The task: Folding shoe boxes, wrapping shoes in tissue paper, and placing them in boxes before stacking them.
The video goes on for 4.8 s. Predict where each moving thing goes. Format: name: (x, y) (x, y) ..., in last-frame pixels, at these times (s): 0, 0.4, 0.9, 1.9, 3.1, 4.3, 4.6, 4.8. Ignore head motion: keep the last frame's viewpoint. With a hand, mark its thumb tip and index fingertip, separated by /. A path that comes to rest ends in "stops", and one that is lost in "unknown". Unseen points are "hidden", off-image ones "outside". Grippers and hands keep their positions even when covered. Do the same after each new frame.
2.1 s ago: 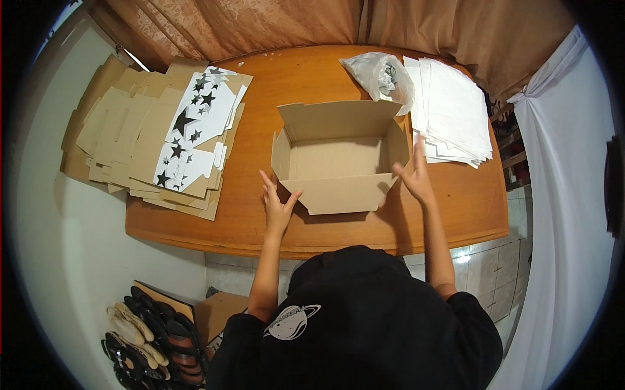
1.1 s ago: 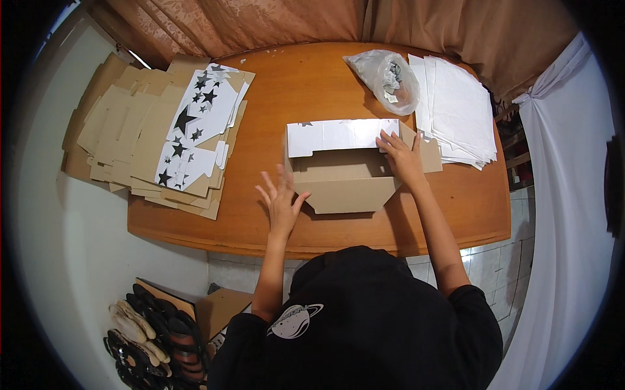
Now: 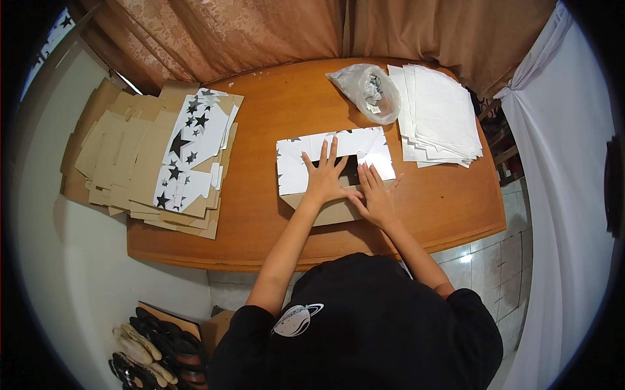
star-patterned shoe box: (335, 170) (334, 169) (333, 171) (332, 163) (340, 165) (275, 156) (275, 162) (289, 168)
left hand: (359, 196)/(345, 156) (357, 195)/(345, 160) (305, 215)/(295, 190) (298, 179)/(264, 169) (322, 194)/(300, 160) (267, 185)/(231, 181) (279, 194)/(257, 176) (306, 205)/(294, 186)
right hand: (349, 197)/(360, 167) (357, 198)/(363, 167) (381, 196)/(382, 175) (370, 169)/(403, 143) (379, 146)/(390, 130) (300, 217)/(292, 202) (308, 204)/(298, 198) (344, 189)/(336, 189)

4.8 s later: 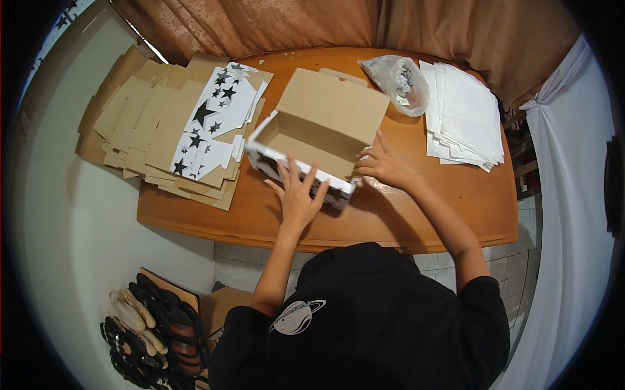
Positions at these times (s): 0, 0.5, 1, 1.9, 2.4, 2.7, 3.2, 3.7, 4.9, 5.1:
star-patterned shoe box: (314, 146) (347, 152) (348, 180) stops
white tissue paper sheet: (467, 112) (467, 112) (467, 112) (469, 132) (439, 126) (383, 129) (351, 140) (352, 163) (347, 163) (345, 164)
left hand: (327, 184)/(317, 164) (377, 200)/(373, 184) (439, 166)/(445, 149) (459, 123)/(444, 114) (421, 119)/(429, 103) (354, 121)/(356, 103) (311, 139)/(308, 124) (323, 172)/(321, 149) (347, 220)/(361, 209) (344, 220)/(360, 210)
right hand: (366, 174)/(358, 173) (408, 176)/(400, 173) (451, 164)/(450, 155) (462, 164)/(465, 154) (459, 169)/(464, 155) (422, 147)/(424, 131) (392, 152)/(388, 142) (394, 174)/(390, 161) (384, 183)/(376, 152) (373, 191)/(359, 170)

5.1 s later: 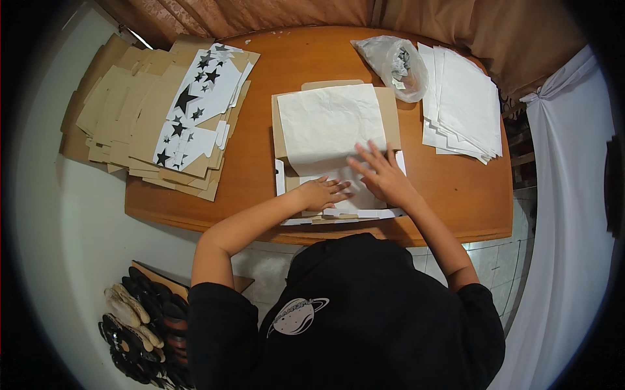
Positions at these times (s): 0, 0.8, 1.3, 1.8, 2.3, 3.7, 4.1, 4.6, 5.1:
white tissue paper sheet: (336, 151) (343, 160) (339, 162) (339, 171) (340, 164) stops
small silica gel packet: hidden hidden hidden hidden hidden (391, 82) (395, 79) (318, 190) (318, 190)
left hand: (334, 210)/(351, 199) (319, 216)/(344, 184) (332, 190)/(349, 167) (328, 171)/(321, 137) (396, 109)/(397, 98) (378, 88)/(386, 65) (374, 93)/(376, 73) (301, 132)/(284, 108) (292, 145)/(277, 132)
right hand: (365, 182)/(351, 160) (371, 207)/(360, 174) (365, 186)/(358, 160) (362, 169)/(360, 137) (406, 110)/(406, 98) (383, 91)/(387, 76) (385, 88)/(394, 70) (351, 173)/(356, 129) (385, 143)/(397, 125)

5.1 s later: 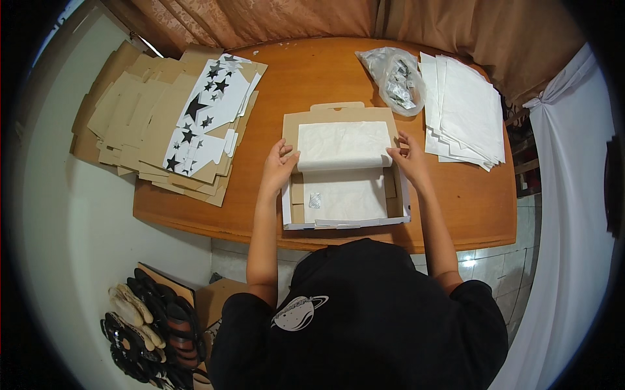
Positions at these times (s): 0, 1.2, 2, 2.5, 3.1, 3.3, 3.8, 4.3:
star-patterned shoe box: (344, 174) (344, 174) (344, 174) (344, 174) (340, 159) (338, 152) (344, 170) (342, 168)
white tissue paper sheet: (344, 168) (347, 184) (349, 199) (348, 191) (348, 191) (348, 191) hidden hidden
left hand: (298, 153)/(284, 140) (290, 176)/(300, 178) (358, 208)/(361, 199) (316, 186)/(309, 167) (287, 147)/(273, 140) (262, 144)/(273, 134) (275, 163)/(290, 156) (320, 200)/(284, 171)
right hand: (388, 151)/(400, 133) (400, 176)/(392, 180) (394, 198)/(390, 196) (394, 186)/(403, 162) (387, 154)/(396, 138) (402, 134)/(399, 123) (396, 166)/(387, 155) (376, 197)/(386, 169)

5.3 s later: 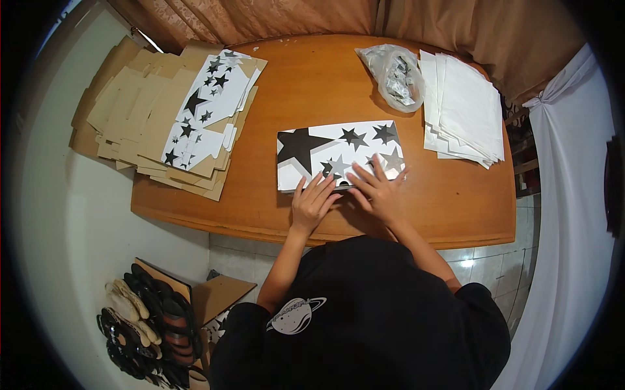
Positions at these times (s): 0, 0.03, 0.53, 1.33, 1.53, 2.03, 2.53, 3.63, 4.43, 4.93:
star-patterned shoe box: (340, 157) (340, 157) (341, 154) (342, 152) (340, 152) (339, 151) (342, 156) (375, 216) (424, 245) (251, 304)
left hand: (335, 196)/(332, 184) (337, 197)/(335, 185) (335, 189)/(334, 182) (326, 174)/(327, 161) (316, 146)/(314, 129) (322, 145)/(314, 126) (381, 201)/(406, 153) (400, 235)/(412, 147) (440, 297)/(496, 238) (313, 344)/(295, 343)
right hand: (354, 190)/(351, 176) (349, 192)/(346, 178) (346, 185)/(344, 176) (347, 184)/(346, 174) (342, 185)/(340, 173) (373, 123)/(376, 107) (396, 221)/(404, 200) (423, 192)/(408, 157) (473, 219)/(458, 203) (345, 248)/(316, 260)

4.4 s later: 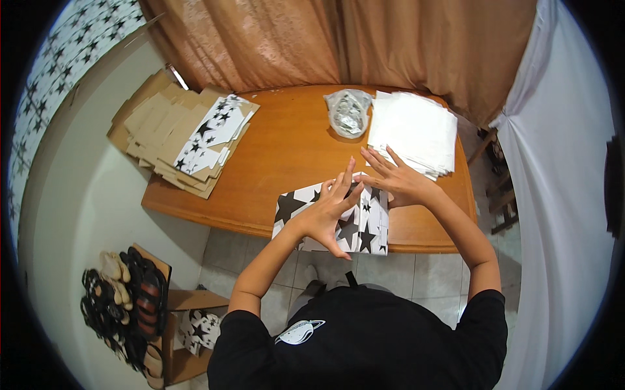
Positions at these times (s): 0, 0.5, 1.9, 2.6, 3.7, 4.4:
star-patterned shoe box: (330, 214) (196, 217) hidden hidden hidden hidden
left hand: (348, 263)/(366, 184) (225, 262)/(206, 230) unknown
right hand: (393, 207)/(352, 178) (264, 203)/(228, 175) unknown

